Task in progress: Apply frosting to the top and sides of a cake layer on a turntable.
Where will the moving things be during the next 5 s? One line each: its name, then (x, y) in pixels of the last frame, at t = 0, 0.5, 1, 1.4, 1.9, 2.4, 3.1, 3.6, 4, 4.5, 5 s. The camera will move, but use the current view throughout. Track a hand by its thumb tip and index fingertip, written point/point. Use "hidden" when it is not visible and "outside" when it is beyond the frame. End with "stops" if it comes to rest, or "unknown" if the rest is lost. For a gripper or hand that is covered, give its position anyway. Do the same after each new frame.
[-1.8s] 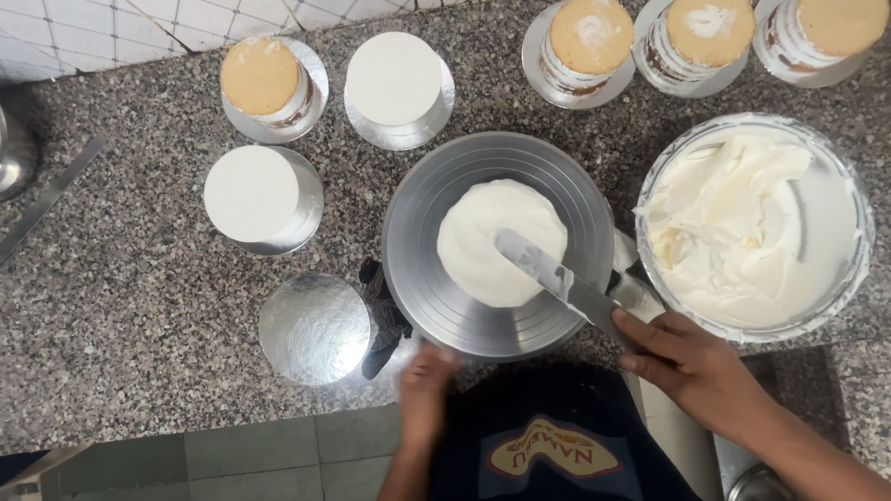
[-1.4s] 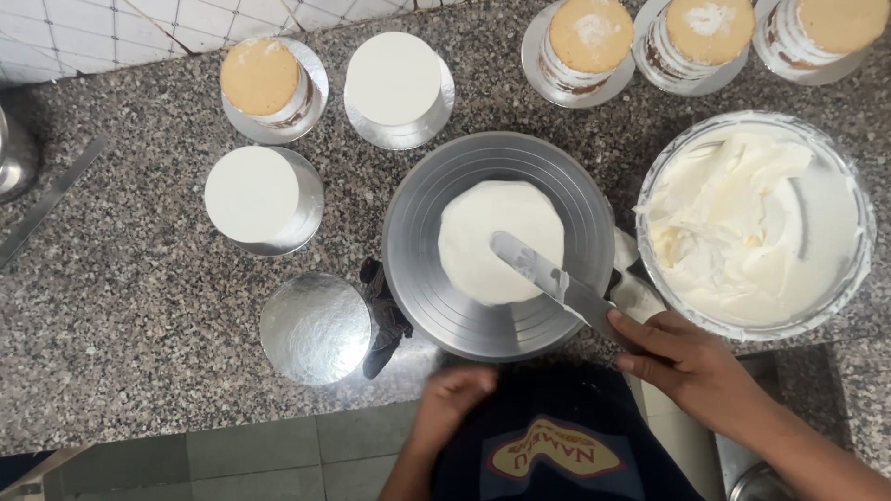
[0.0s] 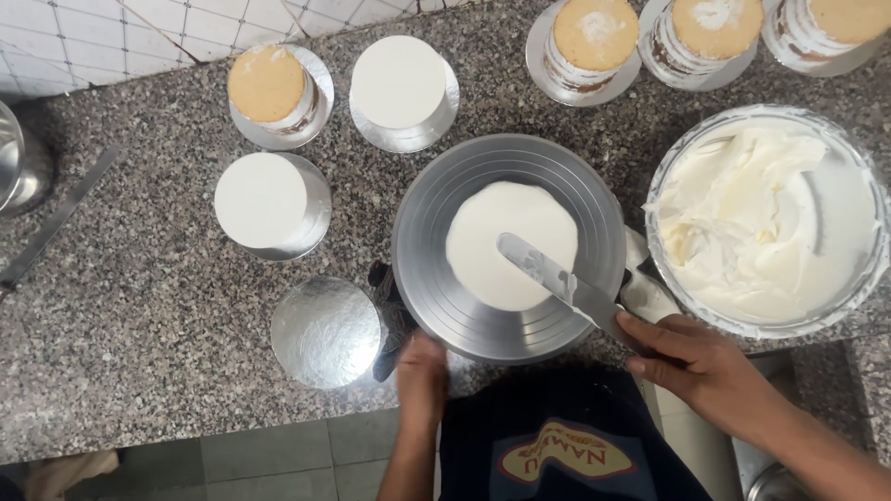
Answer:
metal icing spatula with black handle: (590, 302) (591, 302) (593, 300) (595, 301) (597, 303) (594, 307) (797, 391) (724, 341) (709, 434) (704, 466) (844, 345)
round silver foil cake board: (326, 333) (326, 333) (326, 333) (326, 333) (326, 333) (326, 333) (326, 333) (320, 334) (282, 348) stops
small dark cloth: (390, 317) (390, 317) (390, 317) (390, 317) (390, 317) (390, 317) (390, 317) (390, 317) (390, 317) (403, 338) (394, 323)
left hand: (456, 352)/(470, 358) (482, 364)/(484, 367) (471, 349)/(477, 335) (468, 364)/(474, 356) (508, 389)/(506, 371) (509, 391)/(508, 362) (461, 354)/(463, 335) (410, 338)/(385, 301) (362, 355)/(350, 322) (393, 342)/(375, 307) (402, 334)/(401, 315)
right hand: (628, 367)/(616, 311) (626, 366)/(616, 313) (629, 368)/(618, 313) (631, 369)/(619, 314) (634, 369)/(624, 318) (630, 373)/(619, 319) (793, 394)/(750, 397) (693, 356)/(736, 333) (707, 477)/(715, 445) (722, 482)/(709, 461) outside

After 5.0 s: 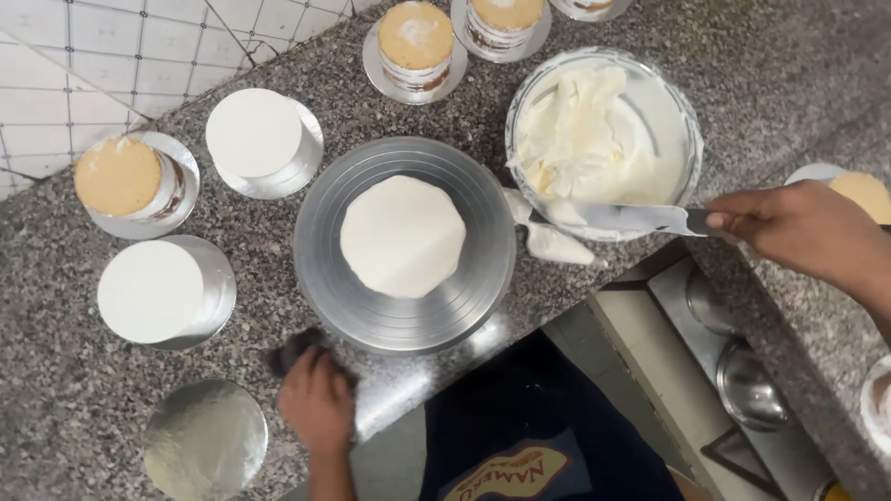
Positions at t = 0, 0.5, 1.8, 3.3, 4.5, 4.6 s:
metal icing spatula with black handle: (675, 220) (693, 228) (737, 199) (688, 213) (420, 208) (385, 255)
round metal cake turntable: (405, 245) (405, 245) (405, 245) (405, 245) (427, 209) (422, 212)
small cake with white frosted top: (402, 237) (402, 237) (402, 237) (402, 237) (425, 195) (411, 196)
small dark cloth: (303, 355) (303, 377) (268, 368) (307, 396) stops
left hand: (337, 369)/(329, 352) (327, 385)/(321, 375) (312, 370)/(307, 361) outside (410, 314)/(422, 305) (421, 317)/(430, 304)
right hand: (724, 228)/(719, 220) (710, 221)/(695, 223) (796, 229)/(759, 209) (706, 211)/(703, 202) (486, 215)/(415, 216) (434, 272)/(392, 262)

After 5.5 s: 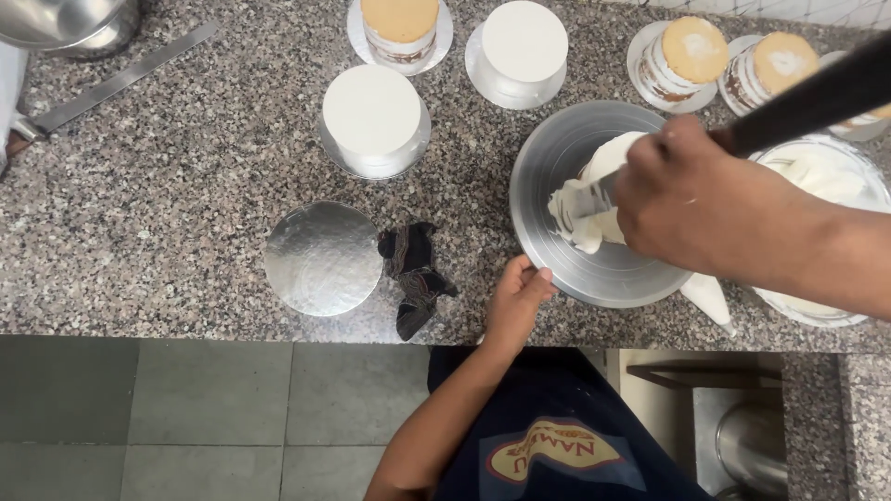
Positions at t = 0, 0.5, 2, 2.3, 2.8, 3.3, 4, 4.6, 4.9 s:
left hand: (543, 268)/(545, 259) (546, 274)/(550, 268) (552, 282)/(549, 264) (554, 285)/(549, 266) (541, 274)/(535, 255) (547, 280)/(542, 265) (557, 289)/(560, 285) (551, 282)/(554, 281) (546, 277)/(547, 268)
right hand: (703, 209)/(683, 199) (703, 219)/(694, 206) (696, 210)/(690, 196) (691, 203)/(681, 192) (694, 204)/(685, 197) (697, 206)/(686, 194) (698, 193)/(687, 184) (685, 205)/(682, 190) (695, 206)/(693, 195)

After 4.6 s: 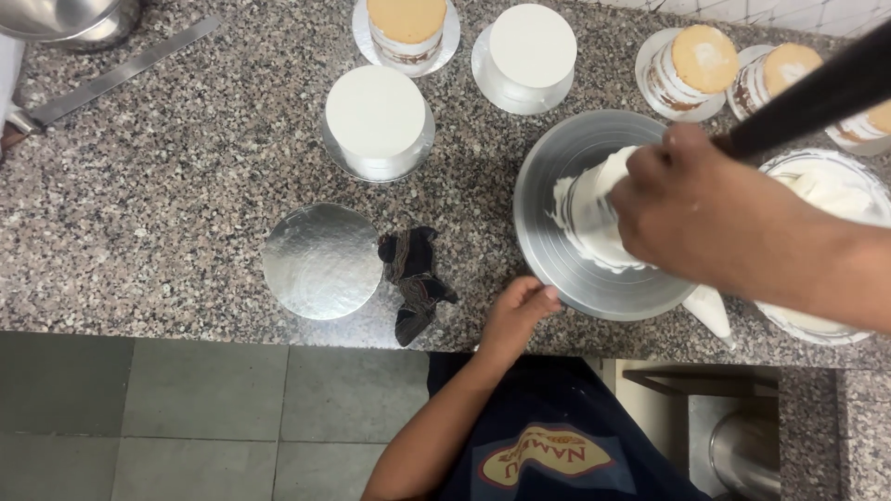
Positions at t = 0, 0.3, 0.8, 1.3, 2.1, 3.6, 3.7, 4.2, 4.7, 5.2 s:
metal icing spatula with black handle: (640, 188) (644, 196) (649, 199) (786, 170) (793, 471) (860, 351) (843, 354) (849, 240) (664, 188) (668, 212)
round metal cake turntable: (617, 214) (618, 214) (616, 215) (613, 214) (583, 233) (587, 237) (594, 236) (634, 228) (628, 221) (629, 221)
small cake with white frosted top: (618, 205) (620, 201) (623, 200) (635, 205) (586, 229) (591, 229) (597, 228) (652, 218) (624, 206) (635, 206)
left hand: (550, 288)/(554, 287) (546, 283)/(547, 273) (554, 289)/(552, 274) (549, 294)/(548, 282) (548, 334)/(547, 331) (543, 327)/(543, 329) (548, 329)/(550, 327) (553, 303)/(555, 291) (563, 291)/(567, 280) (570, 298)/(575, 288)
right hand: (690, 216)/(688, 200) (701, 217)/(699, 206) (712, 216)/(701, 205) (802, 231)/(796, 205) (816, 484)/(794, 484) (876, 359)/(865, 352) (866, 361)/(850, 356) outside/(890, 241) (726, 222)/(689, 210) (737, 234)/(713, 216)

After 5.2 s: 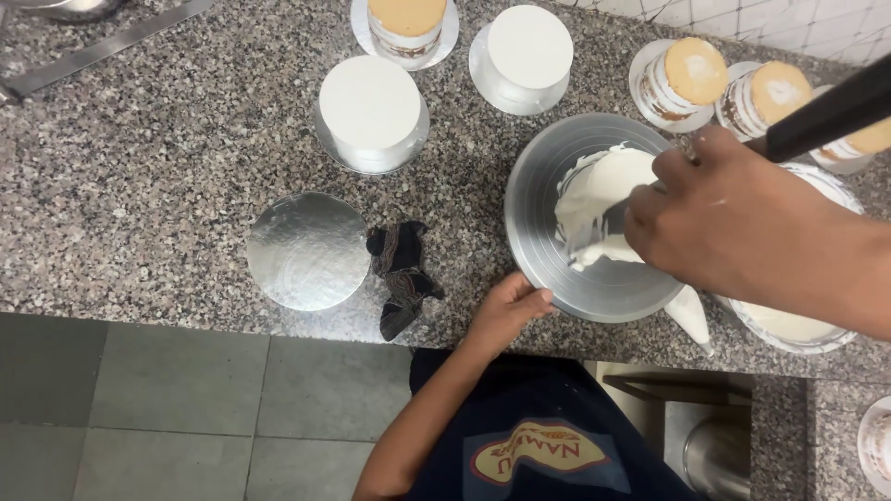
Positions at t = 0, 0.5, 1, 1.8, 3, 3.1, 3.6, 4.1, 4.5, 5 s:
metal icing spatula with black handle: (640, 206) (635, 202) (646, 175) (639, 207) (638, 209) (641, 188) (641, 185) (664, 157) (662, 142) (663, 153)
left hand: (546, 289)/(552, 280) (539, 280)/(542, 279) (559, 295)/(564, 287) (539, 282)/(540, 270) (534, 273)/(533, 259) (535, 275)/(533, 262) (547, 291)/(547, 288) (565, 309)/(566, 303) (538, 279)/(543, 274) (542, 283)/(546, 276)
right hand: (702, 229)/(681, 211) (700, 229)/(697, 218) (693, 211)/(677, 191) (698, 227)/(693, 212) (696, 232)/(698, 215) (706, 215)/(694, 203) (703, 212)/(695, 205) (693, 197)/(684, 182) (692, 175)/(679, 167) (687, 199)/(679, 185)

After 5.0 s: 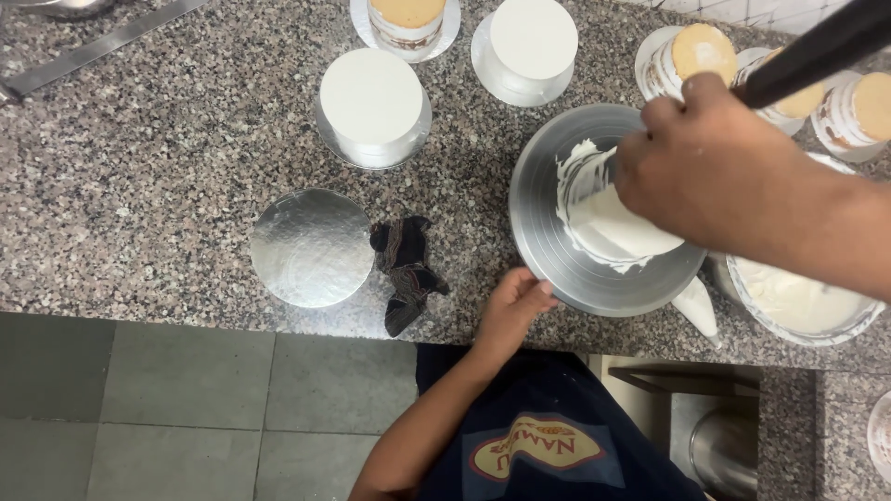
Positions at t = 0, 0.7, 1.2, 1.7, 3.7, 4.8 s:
metal icing spatula with black handle: (661, 146) (657, 156) (639, 198) (638, 188) (807, 386) (829, 384)
round metal cake turntable: (614, 210) (614, 211) (616, 209) (614, 211) (644, 249) (570, 253)
small cake with white frosted top: (624, 205) (623, 203) (622, 200) (618, 198) (648, 241) (631, 250)
left hand: (541, 279)/(545, 272) (547, 283)/(548, 271) (539, 276)/(539, 263) (547, 285)/(548, 273) (645, 500)/(644, 479) (505, 332)/(510, 322)
right hand: (687, 192)/(678, 178) (700, 190)/(693, 177) (695, 217)/(694, 205) (701, 214)/(692, 199) (848, 402)/(839, 389) (854, 391)/(834, 380)

